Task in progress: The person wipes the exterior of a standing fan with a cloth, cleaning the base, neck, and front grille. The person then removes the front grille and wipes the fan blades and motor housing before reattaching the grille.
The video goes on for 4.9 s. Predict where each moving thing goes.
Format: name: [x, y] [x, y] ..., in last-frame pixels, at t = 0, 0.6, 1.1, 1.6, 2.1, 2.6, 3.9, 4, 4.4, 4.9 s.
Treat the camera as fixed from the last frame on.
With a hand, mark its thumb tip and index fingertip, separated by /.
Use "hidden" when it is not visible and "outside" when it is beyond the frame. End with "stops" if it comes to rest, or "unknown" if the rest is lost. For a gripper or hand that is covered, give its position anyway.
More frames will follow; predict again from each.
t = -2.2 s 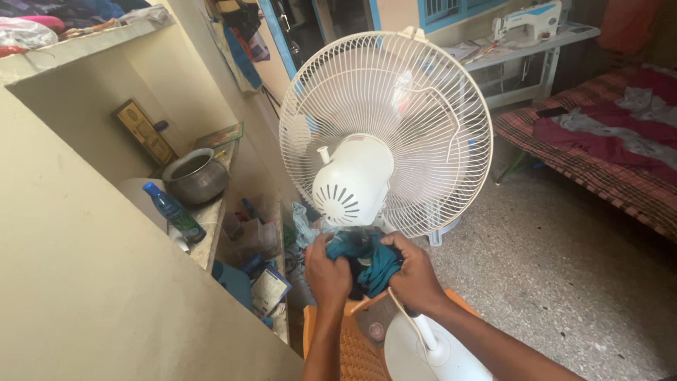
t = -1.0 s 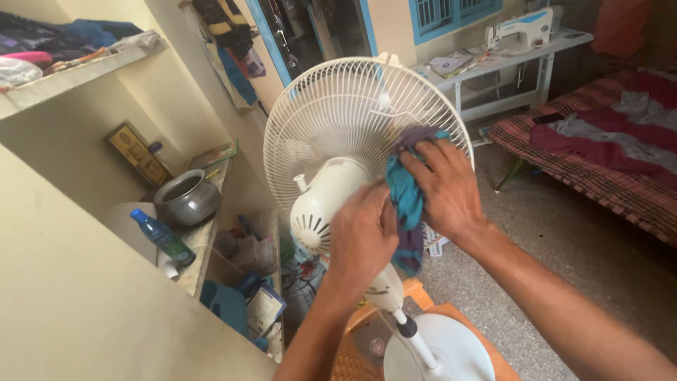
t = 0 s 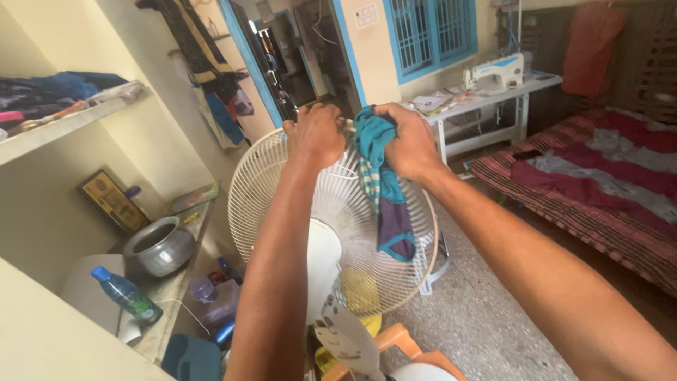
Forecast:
teal and purple cloth: [381, 175] [388, 177] [389, 179] [387, 179] [380, 175] [382, 179] [412, 233] [401, 242] [421, 223] [417, 229]
white standing fan: [330, 243] [330, 244] [331, 245] [330, 246] [329, 248] [332, 249] [315, 229] [312, 229] [300, 240] [297, 251]
left hand: [336, 129]/[338, 115] [341, 133]/[350, 120] [343, 137]/[351, 120] [347, 129]/[343, 117] [334, 135]/[338, 120] [352, 161]/[336, 122] [341, 251]/[297, 212] [349, 254]/[306, 210] [341, 241]/[311, 197] [354, 260]/[345, 245]
right hand: [379, 136]/[375, 115] [381, 148]/[362, 138] [377, 141]/[378, 125] [379, 147]/[372, 131] [360, 133]/[361, 131] [365, 142]/[364, 132] [423, 227]/[421, 185] [418, 244]/[404, 200] [429, 200]/[434, 157] [411, 229]/[423, 182]

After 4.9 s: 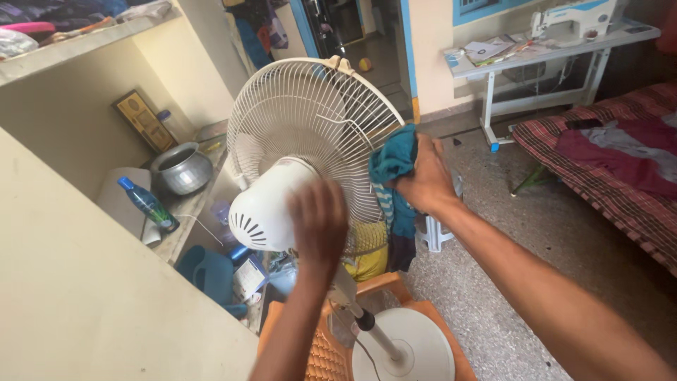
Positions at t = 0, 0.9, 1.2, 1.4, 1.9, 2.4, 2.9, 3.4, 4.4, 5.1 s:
teal and purple cloth: [395, 182] [380, 201] [398, 197] [408, 196] [431, 209] [438, 188] [468, 174] [458, 151] [464, 131] [436, 111]
white standing fan: [291, 190] [296, 194] [297, 194] [301, 197] [318, 196] [323, 191] [367, 179] [402, 164] [426, 134] [427, 120]
left hand: [330, 203]/[323, 188] [335, 252]/[294, 237] [338, 249]/[289, 254] [340, 248]/[292, 248] [343, 252]/[300, 252] [348, 253]/[307, 242] [449, 165]/[416, 128] [482, 140]/[423, 92] [444, 115]/[429, 66] [448, 105]/[427, 64]
right hand: [388, 181]/[410, 137] [401, 206]/[385, 155] [404, 190]/[415, 138] [407, 192]/[420, 138] [413, 205]/[437, 146] [415, 172]/[421, 117] [440, 148]/[438, 110] [453, 138]/[428, 78] [451, 109]/[430, 62] [410, 80]/[399, 68]

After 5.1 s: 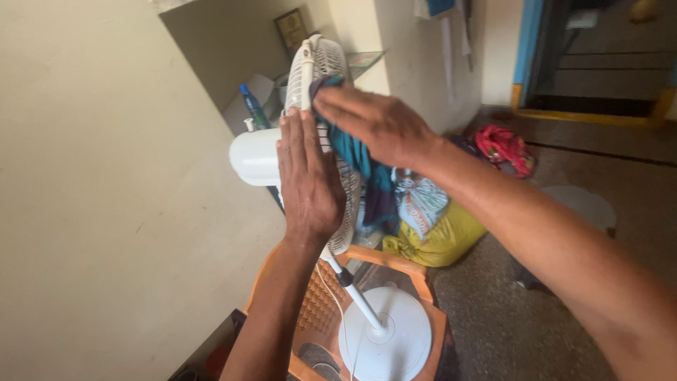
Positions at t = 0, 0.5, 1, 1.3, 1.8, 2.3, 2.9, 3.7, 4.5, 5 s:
teal and purple cloth: [357, 153] [364, 151] [363, 110] [363, 119] [381, 83] [392, 70] [384, 94] stops
white standing fan: [301, 159] [340, 150] [361, 145] [366, 138] [392, 127] [411, 117] [408, 122] [408, 114] [413, 109] [411, 115]
cream plastic grille ring: [307, 74] [307, 74] [307, 74] [307, 74] [319, 62] [316, 72] [316, 76] [315, 82] stops
front wire fan grille: [344, 169] [344, 169] [344, 169] [344, 169] [344, 169] [344, 169] [354, 164] [363, 151] [381, 136] [390, 134]
left hand: [325, 156]/[304, 112] [344, 141]/[307, 104] [351, 152]/[317, 113] [336, 123]/[316, 106] [341, 84]/[320, 83] [343, 91]/[327, 93] [349, 64]/[333, 82] [340, 77]/[333, 82] [359, 58]/[344, 69] [349, 66]/[342, 78]
right hand: [345, 113]/[316, 99] [344, 124]/[319, 105] [359, 83]/[351, 51] [352, 100]/[339, 76] [361, 57]/[350, 33] [377, 42]/[367, 13] [348, 63]/[327, 62] [347, 67]/[329, 64] [352, 70]/[333, 68] [348, 67]/[335, 69]

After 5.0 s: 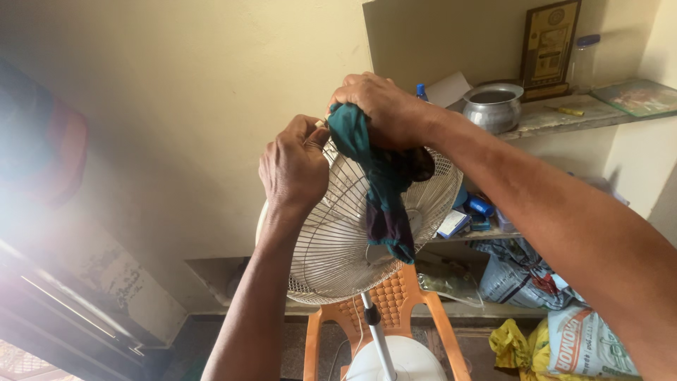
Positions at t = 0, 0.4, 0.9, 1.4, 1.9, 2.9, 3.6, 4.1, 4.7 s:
teal and purple cloth: [379, 171] [378, 174] [348, 159] [388, 134] [482, 189] [325, 132] [349, 144] [427, 130] [396, 136]
white standing fan: [349, 217] [347, 217] [351, 222] [360, 217] [373, 206] stops
cream plastic grille ring: [322, 124] [325, 125] [420, 222] [438, 253] [384, 213] [384, 201] [359, 199] [378, 186] [369, 200]
front wire fan grille: [354, 217] [353, 217] [448, 318] hidden hidden hidden hidden hidden hidden
left hand: [325, 125]/[324, 132] [321, 128]/[323, 128] [313, 120]/[317, 123] [309, 123]/[313, 129] [299, 123]/[307, 134] [299, 143]/[294, 123] [283, 122]/[288, 124] [269, 122]/[280, 122] [346, 123]/[340, 107]
right hand: [336, 124]/[337, 118] [337, 119]/[334, 116] [326, 122]/[324, 111] [375, 107]/[368, 89] [498, 145]/[488, 145] [297, 91]/[307, 79] [340, 87]/[336, 84] [417, 101]/[444, 85] [390, 97]/[398, 82]

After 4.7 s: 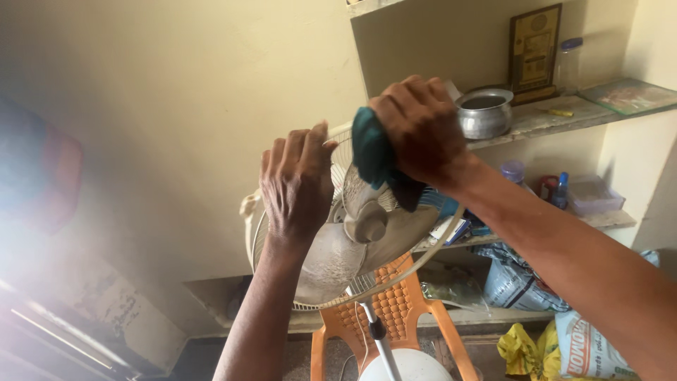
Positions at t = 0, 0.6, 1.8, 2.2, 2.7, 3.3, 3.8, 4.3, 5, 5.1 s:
teal and purple cloth: [378, 155] [411, 157] [390, 160] [382, 163] [395, 165] [400, 163] [404, 162] [421, 180] [419, 180] [427, 180]
cream plastic grille ring: [358, 217] [349, 212] [343, 223] [356, 240] [374, 254] [384, 256] [388, 245] [361, 236] [365, 247] [369, 244]
left hand: [329, 145]/[323, 130] [300, 151]/[300, 140] [294, 154]/[306, 137] [327, 170]/[314, 146] [348, 185]/[338, 162] [351, 174]/[354, 146] [322, 191]/[331, 152] [287, 199]/[298, 174] [313, 196]/[316, 190] [301, 200]/[301, 196]
right hand: [369, 118]/[376, 104] [403, 124]/[413, 107] [380, 123]/[389, 105] [367, 122]/[378, 111] [382, 122]/[385, 113] [386, 120]/[389, 110] [386, 121]/[383, 108] [416, 138]/[412, 125] [415, 142]/[415, 129] [426, 142]/[421, 130]

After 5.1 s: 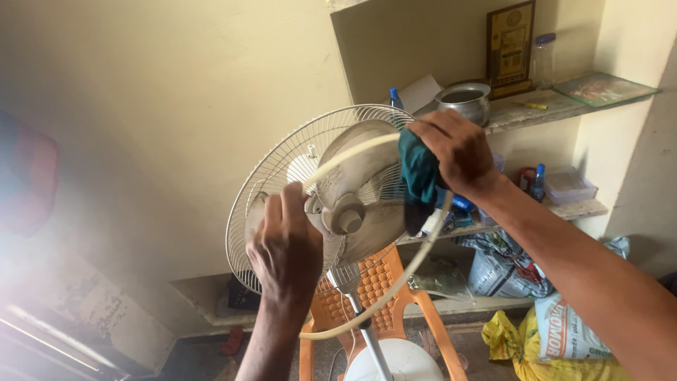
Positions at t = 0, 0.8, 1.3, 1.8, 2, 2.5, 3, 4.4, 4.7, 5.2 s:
teal and purple cloth: [419, 175] [399, 181] [418, 182] [396, 197] [409, 186] [388, 201] [428, 186] [398, 178] [376, 158] [335, 171]
cream plastic grille ring: [362, 237] [368, 242] [361, 239] [358, 261] [351, 253] [366, 269] [361, 249] [367, 321] [350, 333] [375, 293]
left hand: [295, 195]/[295, 191] [358, 193]/[338, 167] [293, 201]/[303, 188] [348, 184]/[338, 173] [323, 191]/[322, 183] [336, 198]/[335, 184] [272, 225]/[273, 206] [358, 292]/[352, 281] [354, 304]/[363, 286] [339, 238]/[343, 229]
right hand: [418, 137]/[413, 124] [378, 156]/[384, 136] [410, 148]/[410, 134] [391, 154]/[389, 140] [403, 151]/[401, 136] [380, 164]/[379, 152] [427, 164]/[423, 148] [395, 130]/[400, 137] [379, 120]/[388, 120] [315, 127]/[323, 124]

